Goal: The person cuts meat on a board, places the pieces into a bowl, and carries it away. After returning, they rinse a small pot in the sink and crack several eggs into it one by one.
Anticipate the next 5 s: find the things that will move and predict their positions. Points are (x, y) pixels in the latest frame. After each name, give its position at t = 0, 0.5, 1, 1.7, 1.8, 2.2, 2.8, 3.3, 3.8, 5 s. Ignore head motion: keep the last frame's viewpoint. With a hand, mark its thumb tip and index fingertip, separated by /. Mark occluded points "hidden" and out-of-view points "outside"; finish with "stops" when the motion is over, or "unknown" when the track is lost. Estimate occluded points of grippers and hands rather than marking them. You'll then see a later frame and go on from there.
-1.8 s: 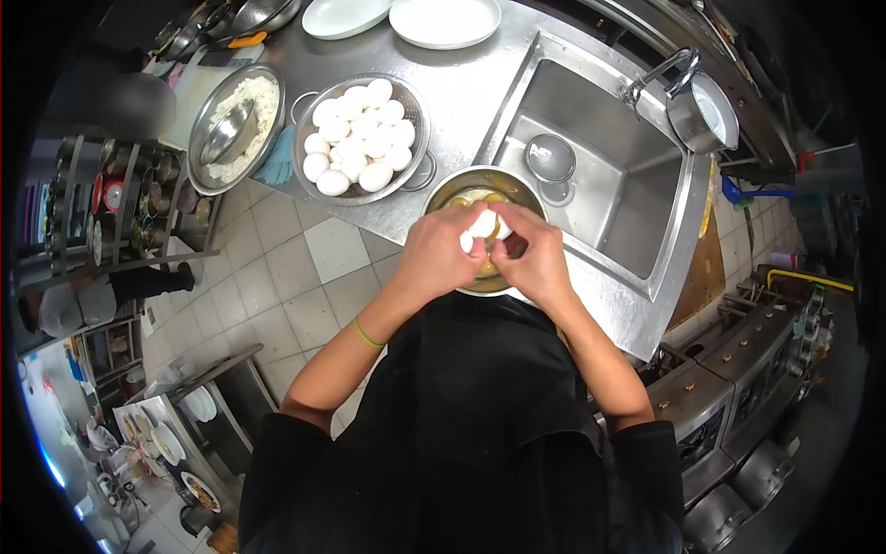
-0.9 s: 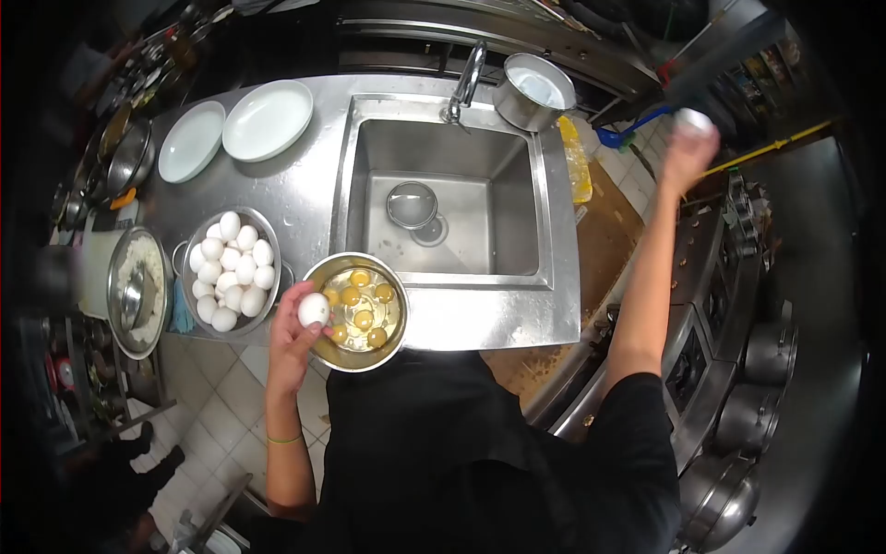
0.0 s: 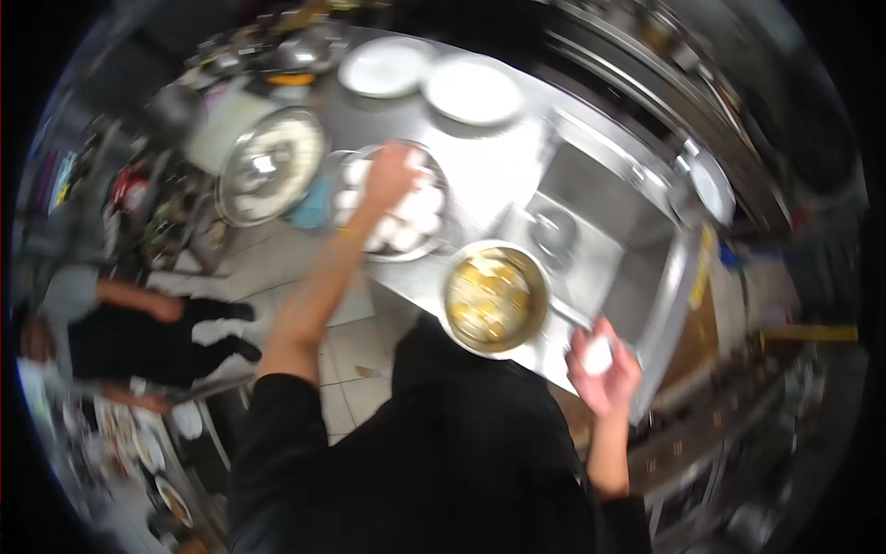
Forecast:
white egg: (597, 356) (645, 337) (580, 330) (527, 303) (524, 302) (534, 300) (747, 319) (722, 309) (730, 338) hidden
white egg: hidden (410, 178) (505, 287) (501, 288) (501, 287) (502, 281) (752, 289) hidden hidden hidden
white egg: hidden (398, 209) (477, 301) (476, 305) (478, 303) (468, 296) (463, 285) (459, 306) (472, 311) (394, 317)
left hand: (419, 173)/(414, 148) (396, 172)/(415, 169) (510, 307)/(510, 264) (498, 299)/(505, 268) (496, 297)/(504, 268) (490, 294)/(502, 258) (488, 287)/(484, 228) (480, 297)/(478, 247) (499, 296)/(493, 246) (412, 293)/(387, 253)
right hand: (622, 334)/(602, 325) (674, 322)/(660, 315) (537, 326)/(578, 287) (506, 300)/(513, 276) (507, 299)/(514, 273) (530, 293)/(524, 266) (741, 297)/(757, 291) (741, 302)/(738, 290) (749, 325)/(744, 324) (609, 208)/(608, 207)

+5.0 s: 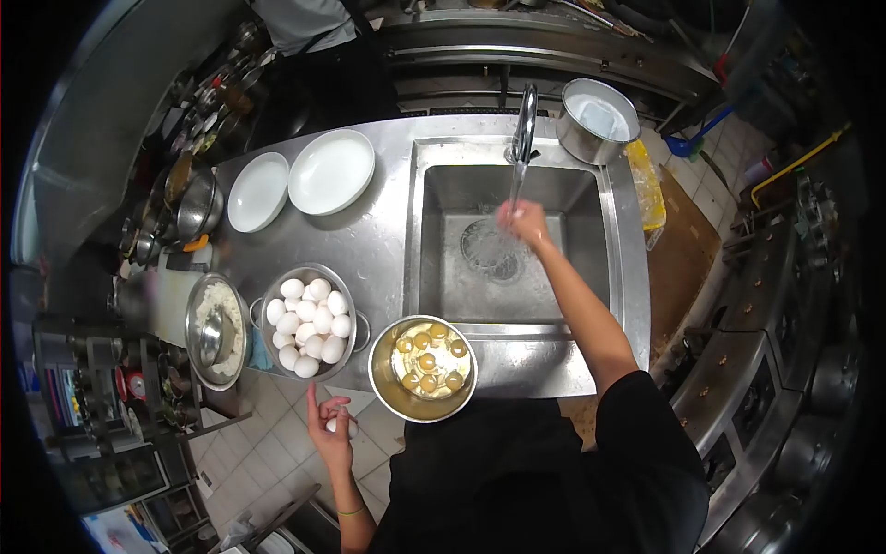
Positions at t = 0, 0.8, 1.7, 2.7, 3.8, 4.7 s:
white egg: hidden hidden (658, 324) (554, 288) (589, 363) (520, 395)
white egg: (341, 427) (324, 419) (335, 414) (369, 383) (405, 384) (398, 383)
left hand: (344, 403)/(311, 379) (326, 400)/(293, 376) (334, 389)/(320, 364) (379, 392)/(364, 361) (415, 395)/(403, 363) (408, 395)/(396, 362)
right hand: (502, 208)/(502, 206) (537, 276)/(523, 268) (681, 288)/(675, 291) (550, 297)/(543, 266) (616, 352)/(593, 338) (512, 410)/(506, 381)

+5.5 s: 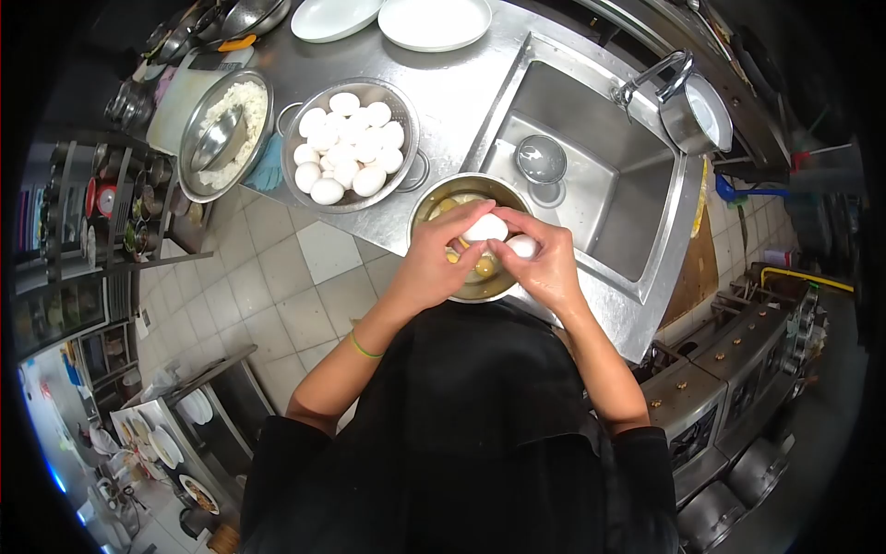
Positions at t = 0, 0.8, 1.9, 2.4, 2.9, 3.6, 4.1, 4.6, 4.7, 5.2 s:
white egg: (521, 247) (600, 242) (532, 228) (509, 221) (484, 221) (479, 228) (484, 212) (723, 209) (810, 256) hidden
white egg: (485, 229) (590, 202) hidden hidden hidden hidden hidden hidden hidden hidden
white egg: hidden hidden (498, 230) (447, 255) (464, 242) (451, 243) (435, 234) (435, 241) (431, 243) (509, 279)
left hand: (484, 241)/(495, 202) (386, 179)/(387, 145) (500, 248)/(511, 204) (480, 227)/(477, 207) (479, 230)/(482, 195) (470, 238)/(479, 208) (458, 229)/(469, 197) (458, 202)/(461, 187) (447, 205)/(453, 196) (491, 278)/(491, 224)
right hand: (496, 240)/(497, 206) (607, 224)/(611, 187) (526, 243)/(557, 203) (535, 197)/(507, 195) (491, 235)/(494, 201) (491, 241)/(485, 209) (520, 229)/(498, 199) (719, 227)/(735, 208) (795, 248)/(808, 249) (500, 295)/(503, 248)

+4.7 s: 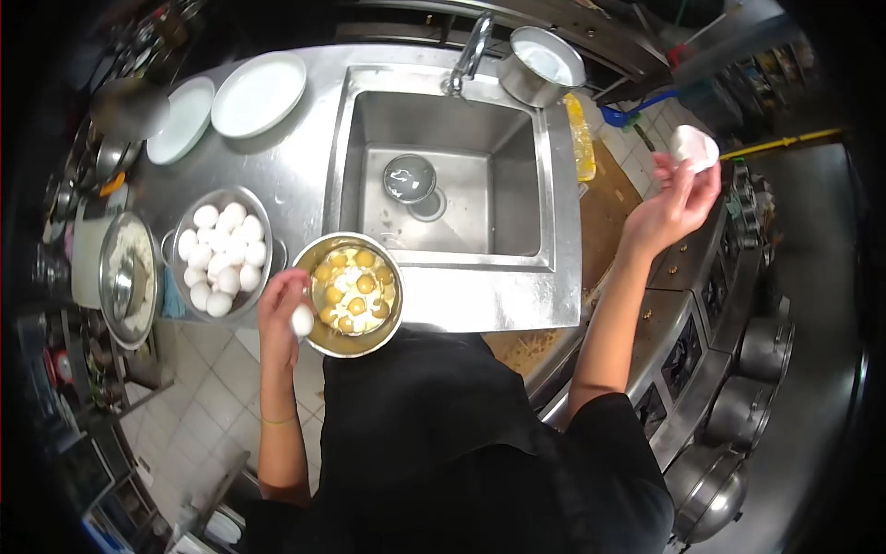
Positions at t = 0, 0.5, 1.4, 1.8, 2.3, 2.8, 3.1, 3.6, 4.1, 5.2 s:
white egg: (302, 320) (367, 328) (346, 279) (378, 250) (364, 291) (371, 277) (494, 221) (687, 145) (460, 218) (358, 277)
white egg: hidden hidden (272, 279) (311, 293) (331, 284) (332, 278) (330, 292) (706, 117) hidden hidden
white egg: hidden hidden (256, 305) (290, 315) (308, 315) (306, 307) (308, 305) (275, 285) (306, 286) (321, 277)
left hand: (300, 282)/(305, 270) (350, 334)/(328, 289) (280, 291)/(252, 263) (332, 309)/(295, 272) (331, 302)/(316, 269) (315, 294)/(311, 265) (328, 298)/(320, 267) (283, 293)/(272, 258) (319, 300)/(306, 263) (314, 292)/(309, 258)
right hand: (669, 149)/(690, 141) (373, 342)/(351, 303) (345, 297)/(345, 251) (391, 240)/(362, 233) (341, 293)/(333, 263) (358, 278)/(336, 255) (364, 288)/(324, 274) (682, 115)/(701, 111) (458, 229)/(458, 195) (343, 280)/(330, 251)

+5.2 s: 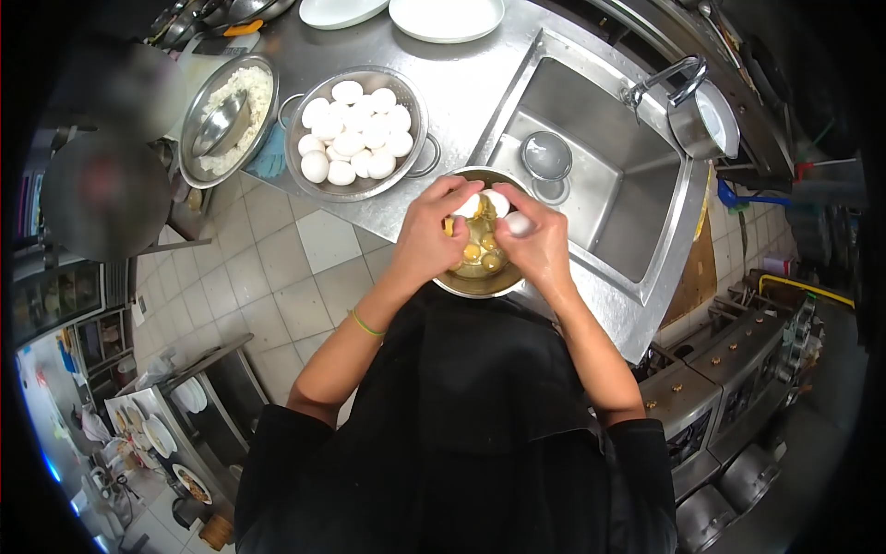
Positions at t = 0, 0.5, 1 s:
white egg: (518, 223) (524, 229) (811, 234)
white egg: (480, 204) (493, 211) (817, 202)
left hand: (464, 215)/(479, 180) (380, 160)/(362, 111) (327, 140)/(324, 107)
right hand: (501, 217)/(501, 184) (501, 227)/(502, 191) (810, 218)/(829, 230)

